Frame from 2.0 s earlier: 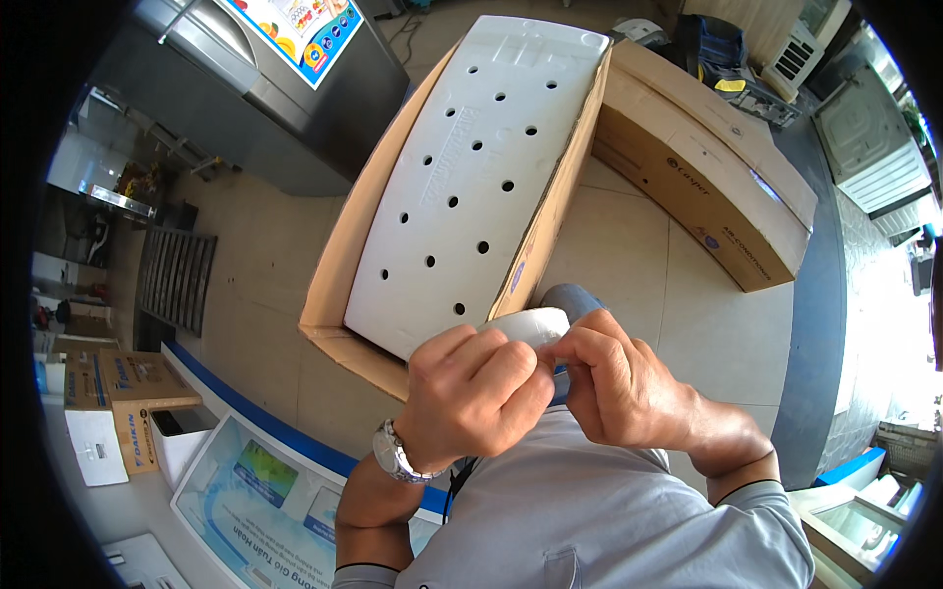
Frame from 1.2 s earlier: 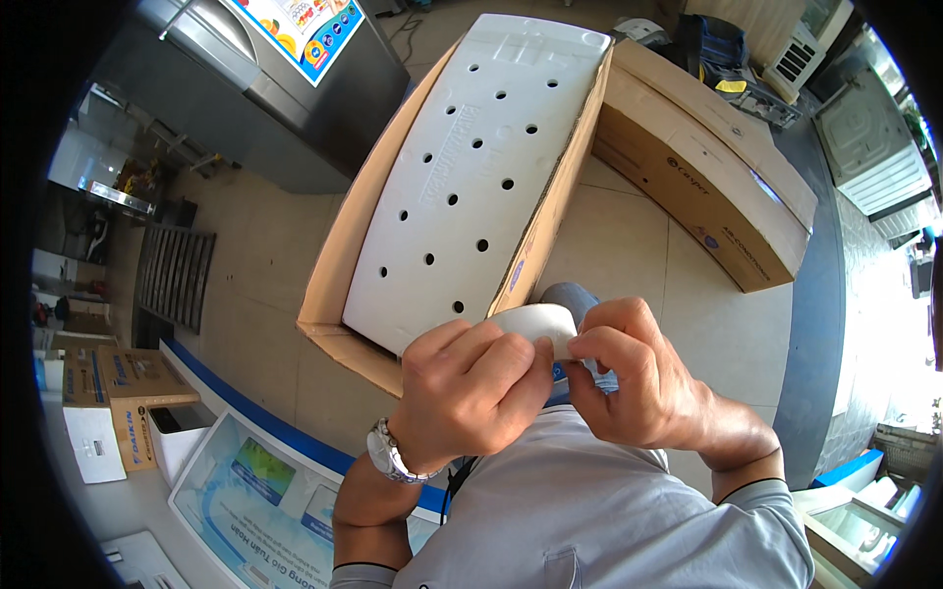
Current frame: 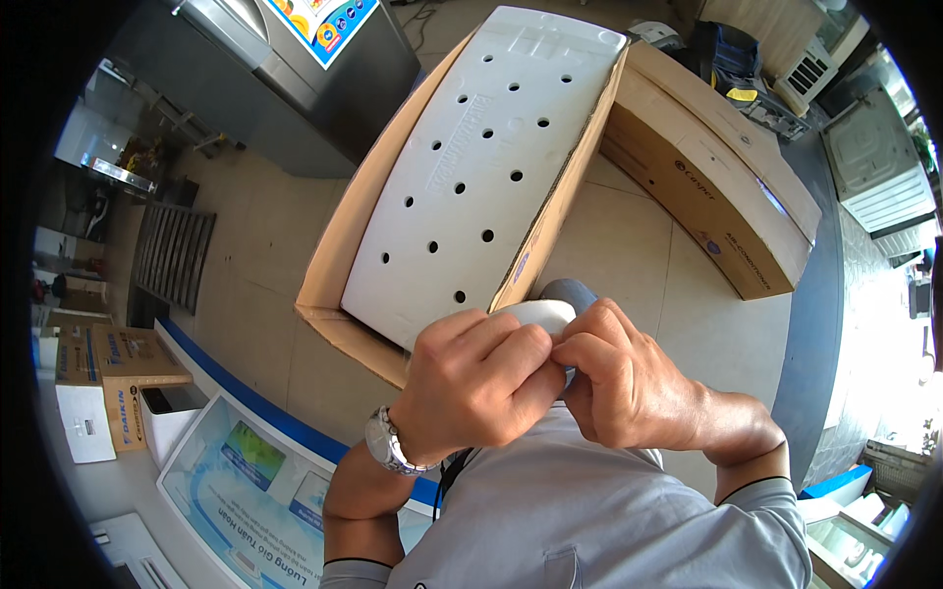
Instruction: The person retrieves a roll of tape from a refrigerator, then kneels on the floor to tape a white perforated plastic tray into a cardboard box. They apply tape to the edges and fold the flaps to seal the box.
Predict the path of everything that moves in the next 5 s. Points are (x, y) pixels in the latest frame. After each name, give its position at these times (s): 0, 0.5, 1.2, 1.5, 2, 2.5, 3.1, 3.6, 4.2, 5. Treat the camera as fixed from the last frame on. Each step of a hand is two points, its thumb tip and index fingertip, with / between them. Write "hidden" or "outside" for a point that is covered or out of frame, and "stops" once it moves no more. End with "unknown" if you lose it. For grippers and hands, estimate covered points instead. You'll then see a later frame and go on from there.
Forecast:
roll of clear packing tape: (539, 321) (556, 335) (553, 334) (551, 334) (556, 330) (562, 325) (562, 341) (554, 327) (553, 304) (540, 305)
left hand: (533, 363)/(525, 370) (539, 347)/(552, 336) (542, 358)/(531, 367) (537, 331)/(539, 327) (540, 332)/(544, 326) (549, 342)/(541, 339) (551, 323)/(551, 321) (519, 296)/(519, 280) (521, 340)/(520, 289) (472, 327)/(471, 315)
right hand: (580, 367)/(556, 339) (602, 353)/(603, 332) (599, 360)/(574, 342) (608, 370)/(595, 356) (599, 339)/(592, 287) (592, 347)/(580, 317) (597, 364)/(593, 360) (613, 359)/(637, 311) (547, 375)/(554, 322) (517, 358)/(558, 290)

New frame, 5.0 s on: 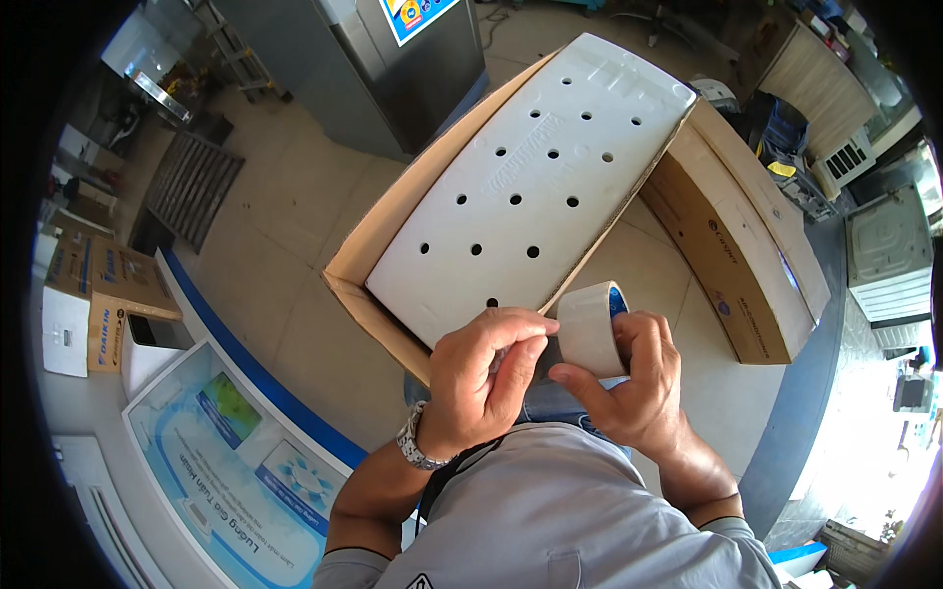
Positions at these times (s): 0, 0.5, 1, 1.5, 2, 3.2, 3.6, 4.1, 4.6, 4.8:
roll of clear packing tape: (592, 330) (590, 408) (641, 482) (596, 340) (598, 345) (611, 332) (617, 318) (540, 346) (427, 286) (351, 240)
left hand: (528, 337)/(533, 326) (494, 512)/(489, 529) outside (511, 337)/(479, 293) (496, 290)/(496, 346) (581, 329)/(582, 322) (575, 356)/(590, 345) (460, 314)/(439, 316) (250, 224)/(240, 228) (263, 170)/(262, 176)
right hand: (554, 374)/(607, 319) (567, 458)/(566, 437) (662, 476)/(665, 475) (608, 348)/(595, 324) (612, 354)/(607, 297) (589, 372)/(649, 295) (597, 341)/(648, 282) (543, 395)/(564, 309) (400, 297)/(432, 234) (358, 285)/(359, 199)

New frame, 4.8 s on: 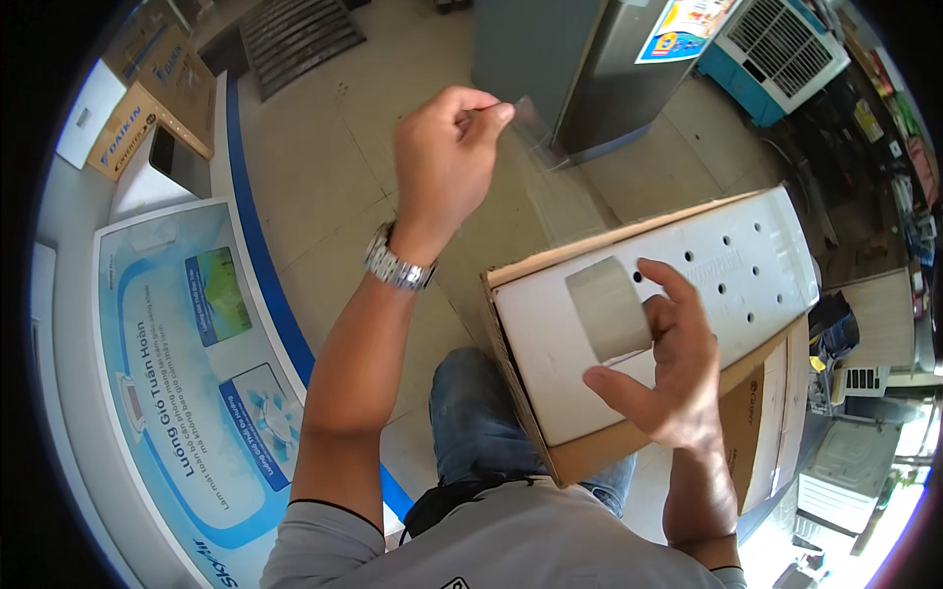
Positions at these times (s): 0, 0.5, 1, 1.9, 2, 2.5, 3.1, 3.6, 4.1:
roll of clear packing tape: (609, 309) (554, 275) (555, 278) (558, 293) (564, 300) (612, 387) (713, 432) (711, 402) (637, 481)
left hand: (510, 109)/(493, 110) (502, 220)/(500, 223) (528, 279)/(524, 280) (520, 280)/(529, 273) (517, 283)/(525, 275) (511, 278)/(517, 274) (518, 306)/(522, 298) (575, 332)/(573, 322) (589, 482)/(643, 478)
right hand: (595, 368)/(637, 268) (551, 273)/(576, 221) (553, 274)/(574, 236) (556, 309)/(584, 247) (568, 310)/(593, 254) (610, 407)/(626, 338) (754, 492)/(774, 351) (757, 442)/(748, 287) (670, 545)/(681, 441)

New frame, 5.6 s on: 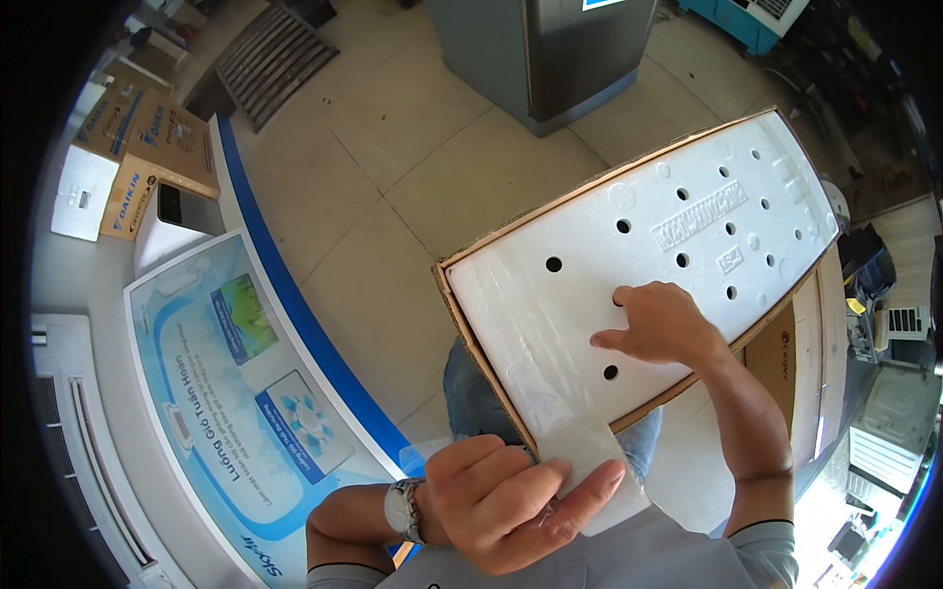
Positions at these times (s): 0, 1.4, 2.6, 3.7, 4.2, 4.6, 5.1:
roll of clear packing tape: (592, 471) (607, 454) (628, 478) (621, 464) stops
white perforated foam tray: (663, 256) (668, 257) (675, 267) (682, 272) (679, 273) (671, 262) (676, 268)
left hand: (591, 477)/(618, 471) (581, 458)/(607, 448) (601, 469)/(602, 432) (566, 445)/(601, 426) (579, 419)/(591, 382) (454, 249)/(441, 216) (597, 469)/(614, 425)
right hand: (599, 339)/(630, 319) (597, 336)/(629, 321) (598, 333)/(627, 329) (595, 330)/(619, 322) (570, 332)/(622, 330) (581, 313)/(618, 300) (592, 311)/(623, 314)

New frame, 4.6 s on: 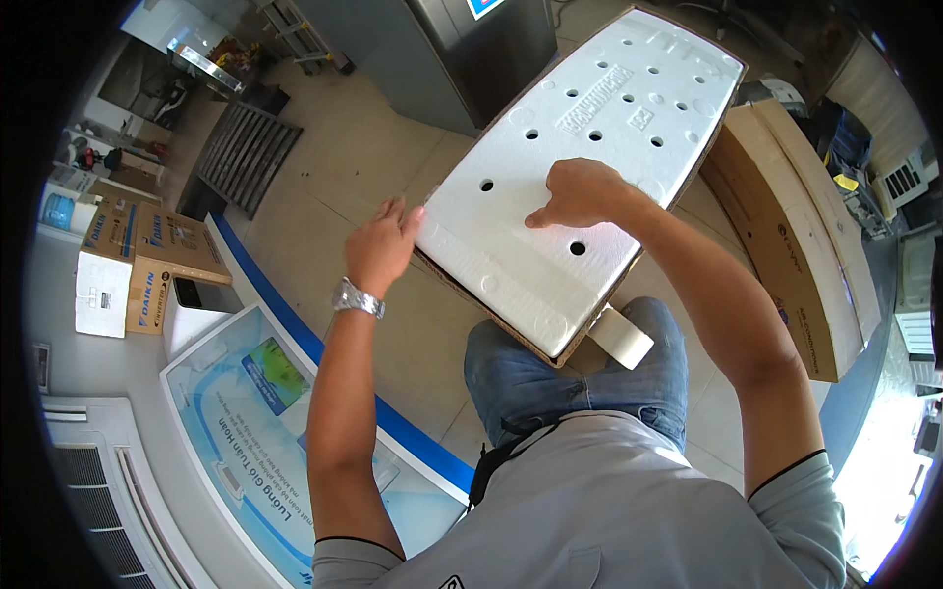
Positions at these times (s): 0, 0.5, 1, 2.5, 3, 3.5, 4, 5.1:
roll of clear packing tape: (620, 337) (620, 337) (620, 337) (687, 267) (661, 283) (690, 320) (737, 312) (562, 153)
white perforated foam tray: (585, 144) (589, 143) (558, 24) stops
open cardboard air-conditioner box: (575, 180) (575, 180) (575, 180) (575, 180) (575, 180) (575, 180) (575, 180) (548, 106)
left hand: (416, 215)/(402, 198) (611, 369)/(604, 310) (559, 301)/(578, 268) (545, 196)/(529, 140) (543, 162)/(575, 102) (541, 163)/(551, 147) (520, 181)/(536, 174) (511, 168)/(446, 118)
right hand: (535, 224)/(569, 207) (542, 217)/(574, 211) (637, 295)/(644, 249) (693, 243)/(693, 240) (702, 248)/(696, 249) (713, 314)/(706, 317) (754, 311)/(749, 308) (575, 179)/(575, 164)

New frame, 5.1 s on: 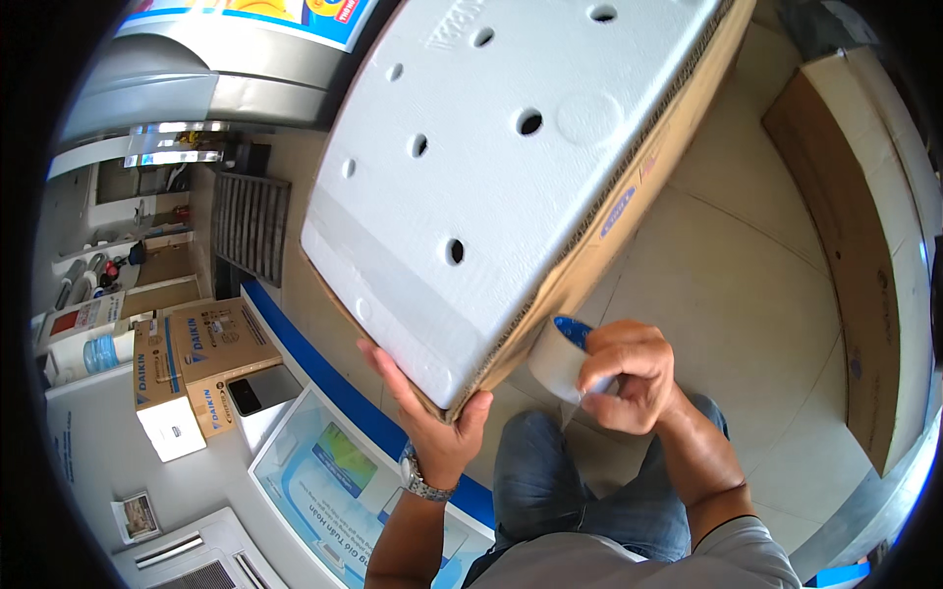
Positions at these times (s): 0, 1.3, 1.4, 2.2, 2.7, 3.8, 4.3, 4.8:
roll of clear packing tape: (569, 359) (608, 369) (597, 381) outside outside (497, 541) (537, 503) (530, 474)
white perforated foam tray: (471, 110) (488, 63) (491, 81) (373, 383) stops
open cardboard air-conditioner box: (538, 221) (553, 128) (551, 140) (484, 339) stops
left hand: (491, 397)/(370, 353) (346, 262)/(344, 282) (343, 275)/(342, 292) outside outside (318, 243)/(321, 243) (362, 265)/(379, 260) (345, 269)/(357, 266)
right hand: (592, 395)/(590, 384) (553, 375)/(622, 338) (543, 393)/(611, 355) (582, 581)/(578, 557) outside (492, 560)/(508, 516) (532, 525)/(550, 480) (523, 486)/(533, 442)

